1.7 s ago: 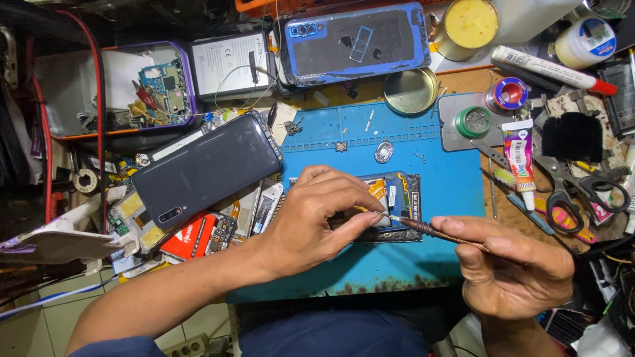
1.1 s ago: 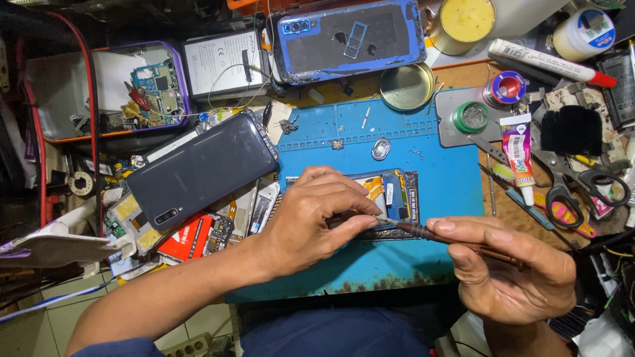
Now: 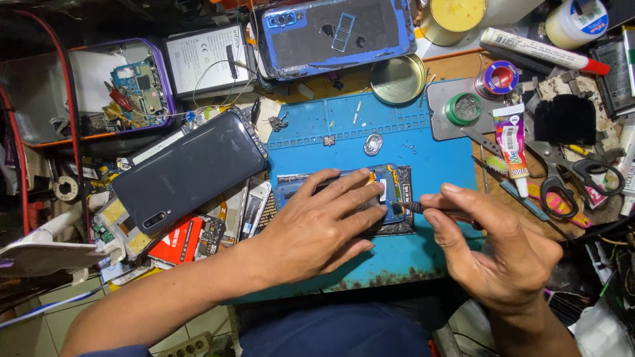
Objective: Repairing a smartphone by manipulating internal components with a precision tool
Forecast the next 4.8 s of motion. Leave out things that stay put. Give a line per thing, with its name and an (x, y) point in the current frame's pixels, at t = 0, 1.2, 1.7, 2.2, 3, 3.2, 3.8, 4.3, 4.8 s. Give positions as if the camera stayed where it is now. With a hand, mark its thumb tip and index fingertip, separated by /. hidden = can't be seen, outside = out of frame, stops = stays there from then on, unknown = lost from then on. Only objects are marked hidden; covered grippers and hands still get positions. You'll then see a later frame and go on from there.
copper precision screwdriver: (437, 211) (418, 202) (420, 202) (421, 199) (427, 196) (429, 196) (426, 202) (429, 204) (466, 191)
left hand: (373, 246)/(385, 209) (368, 243)/(379, 202) (367, 242)/(380, 202) (360, 232)/(381, 205) (356, 229)/(383, 205) (354, 229)/(383, 205) (355, 229)/(382, 205) (356, 222)/(373, 211) (348, 229)/(389, 199)
right hand: (431, 209)/(453, 189) (398, 206)/(407, 171) (407, 206)/(409, 167) (399, 201)/(411, 163) (417, 201)/(415, 154) (401, 194)/(417, 163) (411, 208)/(407, 172) (415, 202)/(428, 175) (467, 186)/(499, 170)

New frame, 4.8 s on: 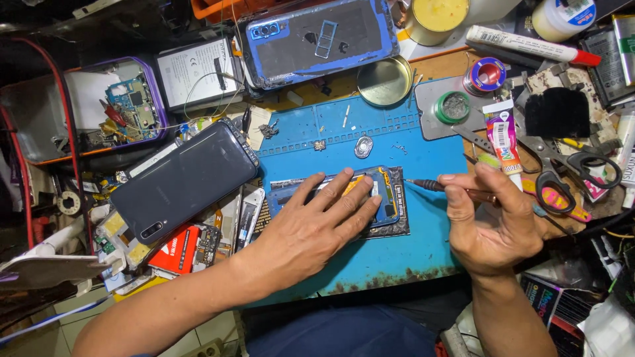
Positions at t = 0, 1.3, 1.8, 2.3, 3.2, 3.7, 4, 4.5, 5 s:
copper precision screwdriver: (453, 189) (459, 194) (438, 228) (429, 225) (430, 223) (425, 244) (427, 240) (425, 242) (421, 247)
left hand: (340, 232)/(378, 201) (348, 237)/(376, 221) (347, 241)/(366, 228) (346, 242)/(367, 228) (344, 241)/(368, 226) (361, 239)/(365, 223) (361, 240)/(356, 233) stops
right hand: (454, 185)/(484, 167) (460, 187)/(501, 160) (419, 224)/(444, 204) (406, 224)/(430, 201) (414, 221)/(440, 201) (426, 244)/(462, 217) (432, 239)/(464, 210) (428, 242)/(464, 217) (416, 252)/(452, 230)

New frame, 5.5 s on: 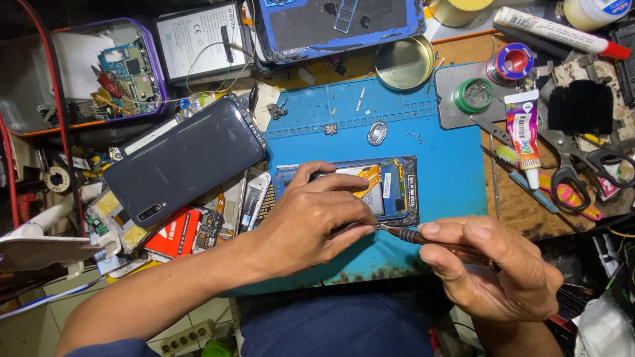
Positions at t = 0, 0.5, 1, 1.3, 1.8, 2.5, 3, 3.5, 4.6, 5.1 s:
copper precision screwdriver: (439, 244) (445, 231) (436, 228) (428, 228) (426, 223) (423, 221) (427, 220) (423, 223) (463, 206) (480, 162)
left hand: (371, 230)/(368, 227) (370, 233)/(378, 172) (365, 226)/(372, 167) (365, 226)/(372, 167) (365, 225)/(372, 168) (365, 225)/(370, 168) (363, 226)/(371, 168) (364, 223)/(371, 168) (363, 227)/(372, 170) (363, 235)/(377, 176)
right hand: (428, 252)/(472, 231) (422, 228)/(452, 215) (409, 224)/(433, 207) (424, 229)/(426, 197) (408, 222)/(421, 200) (401, 219)/(417, 199) (415, 230)/(422, 191) (411, 227)/(418, 202) (451, 204)/(470, 179) (470, 155)/(498, 135)

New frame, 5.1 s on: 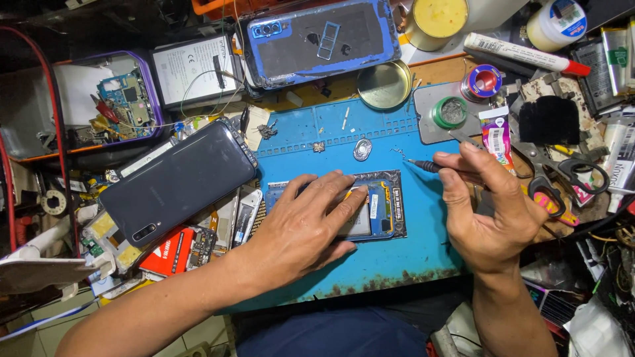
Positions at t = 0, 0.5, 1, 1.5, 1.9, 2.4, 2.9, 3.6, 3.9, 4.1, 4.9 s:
copper precision screwdriver: (454, 174) (441, 162) (449, 217) (445, 232) (442, 237) (441, 245) (437, 248) (434, 252) (446, 241) (442, 246) (424, 247)
left hand: (353, 247)/(363, 189) (354, 248)/(362, 189) (361, 237)/(359, 191) (365, 246)/(365, 226) (363, 241)/(361, 232) (361, 240)/(360, 232) (361, 240)/(360, 230) (362, 237)/(359, 230) (365, 247)/(366, 194) (362, 249)/(360, 185) (360, 246)/(361, 184)
right hand: (446, 168)/(468, 149) (431, 159)/(449, 137) (453, 218)/(484, 202) (457, 230)/(486, 215) (453, 235)/(486, 220) (444, 242)/(466, 228) (440, 251)/(473, 232) (431, 256)/(463, 228) (440, 239)/(473, 224) (429, 240)/(448, 232) (407, 246)/(420, 237)

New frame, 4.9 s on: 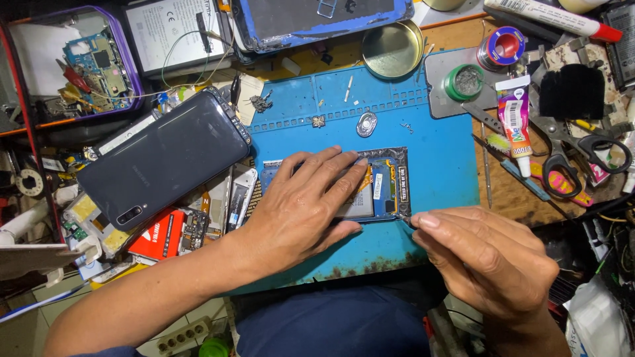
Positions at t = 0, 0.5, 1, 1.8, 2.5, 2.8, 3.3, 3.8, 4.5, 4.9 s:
copper precision screwdriver: (434, 232) (438, 230) (434, 230) (434, 229) (426, 231) (422, 227) (421, 230) (417, 227) (423, 229) (426, 229)
right hand: (414, 230)/(430, 221) (422, 235)/(430, 199) (411, 224)/(429, 210) (411, 224)/(432, 207) (416, 239)/(424, 217) (431, 233)/(426, 213) (433, 239)/(417, 226) (426, 240)/(417, 211) (430, 233)/(414, 227) (431, 239)/(427, 222)

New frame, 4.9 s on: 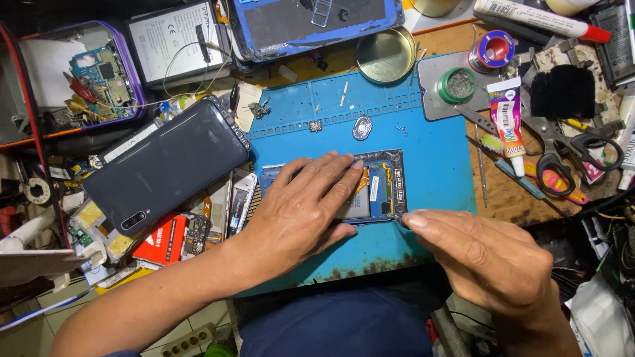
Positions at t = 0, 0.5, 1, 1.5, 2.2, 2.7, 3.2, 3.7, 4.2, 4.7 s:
copper precision screwdriver: (419, 229) (418, 231) (426, 234) (435, 235) (423, 231) (433, 233) (433, 235) (432, 233) (424, 236) (435, 229)
right hand: (425, 238)/(419, 222) (432, 243)/(416, 226) (410, 239)/(421, 226) (415, 239)/(435, 222) (428, 245)/(426, 222) (420, 245)/(437, 216) (419, 244)/(437, 226) (428, 239)/(437, 220) (426, 258)/(424, 229) (424, 233)/(435, 221)

